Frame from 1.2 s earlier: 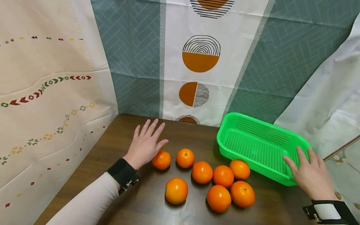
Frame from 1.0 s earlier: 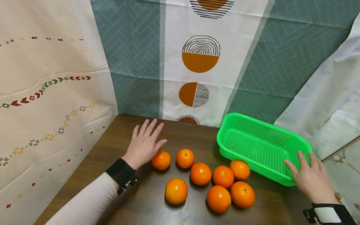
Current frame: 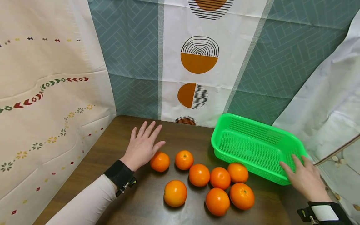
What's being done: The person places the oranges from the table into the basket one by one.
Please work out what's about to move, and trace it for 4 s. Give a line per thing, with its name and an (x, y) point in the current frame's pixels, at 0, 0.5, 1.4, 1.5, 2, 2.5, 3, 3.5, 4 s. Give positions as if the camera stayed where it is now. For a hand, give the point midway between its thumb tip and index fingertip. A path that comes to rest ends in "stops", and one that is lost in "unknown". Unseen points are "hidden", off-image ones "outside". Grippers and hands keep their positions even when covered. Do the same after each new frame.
green plastic basket: (259, 149) (253, 147) (245, 145) (244, 145) (240, 144) (236, 143) (227, 142) (221, 139) (213, 138)
right hand: (288, 158) (282, 156) (274, 155) (273, 156) (282, 152) (280, 154) (269, 152) (261, 148) (254, 146)

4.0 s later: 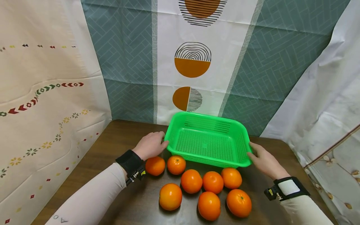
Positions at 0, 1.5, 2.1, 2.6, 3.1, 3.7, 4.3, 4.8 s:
green plastic basket: (208, 140) (193, 137) (191, 137) stops
left hand: (164, 142) (148, 141) (145, 140) (145, 141) (144, 141) (143, 142) (142, 141) (145, 137)
right hand: (247, 148) (231, 144) (228, 144) (228, 143) (228, 143) (227, 142) (226, 142) (231, 144)

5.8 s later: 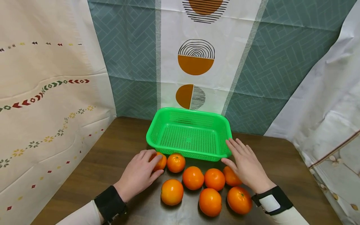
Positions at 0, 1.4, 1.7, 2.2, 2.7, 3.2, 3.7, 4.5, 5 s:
small orange: (157, 162) (153, 165) (152, 163) (155, 160) (160, 143) (163, 133) (164, 132) (165, 136) (165, 138)
left hand: (160, 165) (158, 166) (156, 165) (160, 161) (164, 144) (167, 133) (167, 133) (168, 137) (169, 138)

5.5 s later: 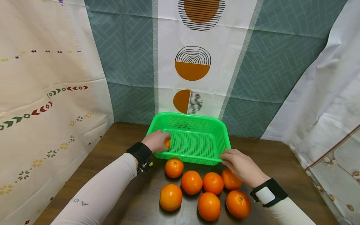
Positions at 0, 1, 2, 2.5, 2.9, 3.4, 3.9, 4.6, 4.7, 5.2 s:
left hand: (167, 145) (168, 145) (166, 139) (166, 146) (171, 159) (179, 181) (181, 195) (179, 201) stops

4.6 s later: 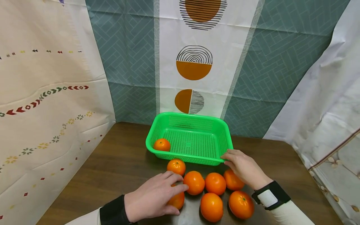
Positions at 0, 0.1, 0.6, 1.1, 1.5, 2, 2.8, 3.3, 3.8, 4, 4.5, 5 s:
yellowish orange: (173, 198) (173, 198) (173, 198) (172, 199) (173, 198) (173, 198) (173, 197) (174, 182) (174, 168) (174, 162) (174, 146) (172, 135)
left hand: (182, 202) (182, 202) (181, 203) (180, 204) (179, 203) (178, 204) (178, 202) (179, 187) (179, 172) (179, 165) (178, 148) (175, 133)

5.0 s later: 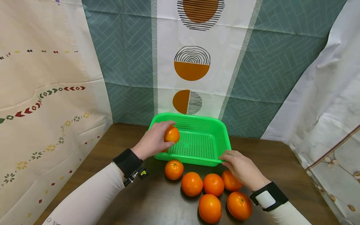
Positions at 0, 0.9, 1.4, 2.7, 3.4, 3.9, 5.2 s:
yellowish orange: (170, 136) (166, 131) (165, 132) (163, 136) stops
left hand: (173, 133) (169, 130) (168, 132) (168, 135) (170, 133) (170, 135) (162, 153)

